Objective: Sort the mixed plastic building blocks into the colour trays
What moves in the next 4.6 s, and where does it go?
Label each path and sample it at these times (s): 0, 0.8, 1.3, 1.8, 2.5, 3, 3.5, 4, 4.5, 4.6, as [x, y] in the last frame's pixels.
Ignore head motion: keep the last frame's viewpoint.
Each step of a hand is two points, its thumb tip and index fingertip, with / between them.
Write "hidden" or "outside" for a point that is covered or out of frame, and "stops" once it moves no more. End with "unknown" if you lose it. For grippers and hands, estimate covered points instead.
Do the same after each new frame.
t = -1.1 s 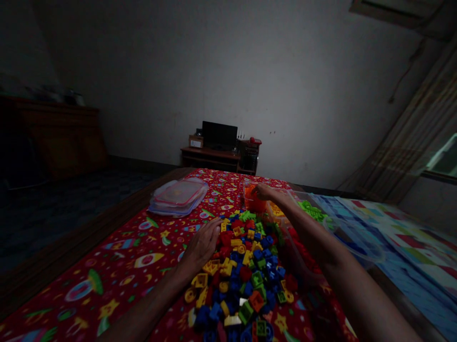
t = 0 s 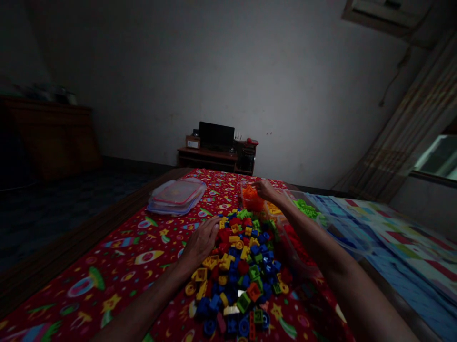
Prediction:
blue building blocks: hidden hidden [266, 226] [265, 226] [256, 231] [246, 236] [340, 213] hidden hidden hidden
left hand: [218, 226]/[223, 220] [224, 227]/[226, 224] [234, 235]/[239, 233] [244, 258]/[250, 256] [239, 249]/[239, 242] [247, 246]/[250, 224] [260, 265]/[264, 256] [259, 313]/[269, 294] [232, 243]/[236, 244] [229, 239]/[232, 240]
right hand: [261, 191]/[251, 186] [266, 242]/[255, 233] [266, 233]/[262, 232] [266, 233]/[257, 224] [254, 232]/[251, 232] [246, 242]/[240, 239] [341, 217]/[333, 211] [287, 229]/[278, 229] [272, 247]/[261, 240] [273, 243]/[262, 236]

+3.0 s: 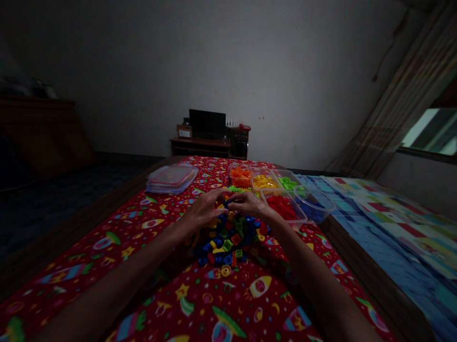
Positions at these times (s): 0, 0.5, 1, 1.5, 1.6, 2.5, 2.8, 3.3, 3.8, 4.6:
blue building blocks: [228, 202] [309, 182] hidden hidden hidden hidden hidden hidden hidden hidden
blue building blocks: hidden hidden hidden hidden hidden [245, 202] [243, 199] [240, 197] [314, 182] hidden
left hand: [228, 209]/[231, 193] [237, 220]/[242, 215] [238, 253]/[247, 242] [217, 210]/[221, 211] [215, 207]/[218, 208] [222, 222]/[224, 222] [225, 211]/[227, 197] [231, 206]/[232, 183] [230, 221]/[239, 219] [212, 219]/[218, 220]
right hand: [227, 206]/[224, 206] [309, 184]/[304, 181] [262, 195]/[256, 197] [251, 211]/[243, 208] [252, 208]/[244, 204] [241, 203]/[246, 205] [237, 202]/[240, 206] [230, 202]/[228, 199] [308, 183]/[309, 180] [232, 225]/[230, 222]

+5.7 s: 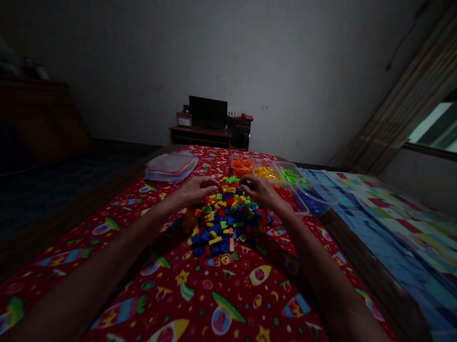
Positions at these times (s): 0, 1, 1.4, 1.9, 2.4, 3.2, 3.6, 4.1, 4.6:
yellow building block: hidden hidden hidden hidden hidden [215, 184] [232, 179] hidden hidden
left hand: [221, 189]/[220, 189] [247, 238]/[251, 237] [229, 206]/[231, 205] [217, 200]/[220, 196] [210, 199]/[209, 196] [217, 188]/[216, 186] [217, 185]/[215, 176] [203, 185]/[205, 184] [204, 191]/[206, 187]
right hand: [242, 186]/[237, 185] [261, 181]/[259, 182] [241, 196]/[232, 187] [241, 196]/[236, 196] [224, 186]/[225, 184] [220, 188]/[213, 183] [229, 180]/[231, 187] [265, 154]/[263, 156] [245, 191]/[242, 196]

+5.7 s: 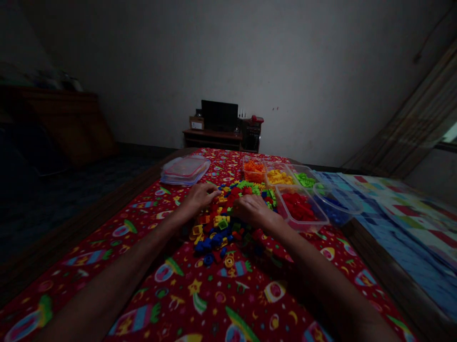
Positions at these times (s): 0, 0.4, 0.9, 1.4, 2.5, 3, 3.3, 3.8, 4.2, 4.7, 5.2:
yellow building block: [218, 189] [226, 190] [255, 180] [280, 172] hidden hidden hidden hidden hidden hidden hidden
green building block: hidden hidden hidden hidden hidden hidden [237, 183] [276, 180] [305, 178] hidden hidden
left hand: [221, 192]/[219, 196] [229, 195]/[227, 185] [230, 186]/[228, 187] [210, 200]/[212, 195] [222, 199]/[223, 194] [233, 196]/[233, 195] [232, 199]/[231, 196] [233, 196]/[229, 197] [230, 197]/[230, 191] [272, 288]/[289, 271] [217, 257]/[222, 223]
right hand: [235, 212]/[236, 210] [240, 201]/[232, 187] [258, 190]/[256, 191] [278, 171]/[276, 166] [244, 198]/[236, 188] [235, 203]/[229, 188] [238, 204]/[232, 194] [248, 193]/[246, 191] [300, 180]/[299, 181] [283, 174]/[280, 177] [270, 183]/[267, 188]

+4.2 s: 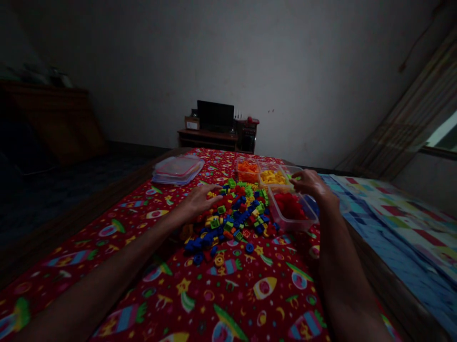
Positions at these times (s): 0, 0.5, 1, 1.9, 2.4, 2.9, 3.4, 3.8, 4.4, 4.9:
left hand: [222, 197]/[222, 191] [260, 286]/[277, 269] [208, 256]/[213, 222] [224, 179]/[225, 179] [213, 204]/[218, 202] [216, 196]/[216, 200] [218, 194]/[218, 197] [216, 192]/[218, 194] [221, 196]/[224, 196] [215, 200]/[223, 197]
right hand: [291, 180]/[290, 182] [275, 174]/[271, 177] [262, 183]/[259, 188] [244, 192]/[239, 192] [242, 194]/[236, 193] [236, 200]/[232, 197] [281, 180]/[278, 179] [262, 190]/[255, 190] [250, 204]/[245, 207] [243, 205]/[234, 204]

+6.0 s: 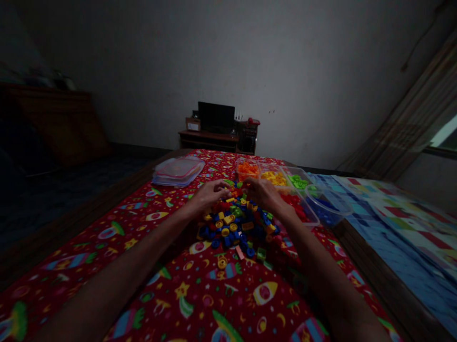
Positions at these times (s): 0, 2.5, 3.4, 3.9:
blue building block: hidden hidden [242, 198] [325, 175]
left hand: [231, 192]/[232, 190] [227, 213]/[231, 212] [237, 197]/[233, 191] [236, 194]/[237, 196]
right hand: [245, 190]/[243, 187] [248, 207]/[243, 204] [237, 204]/[231, 197] [318, 177]/[317, 177]

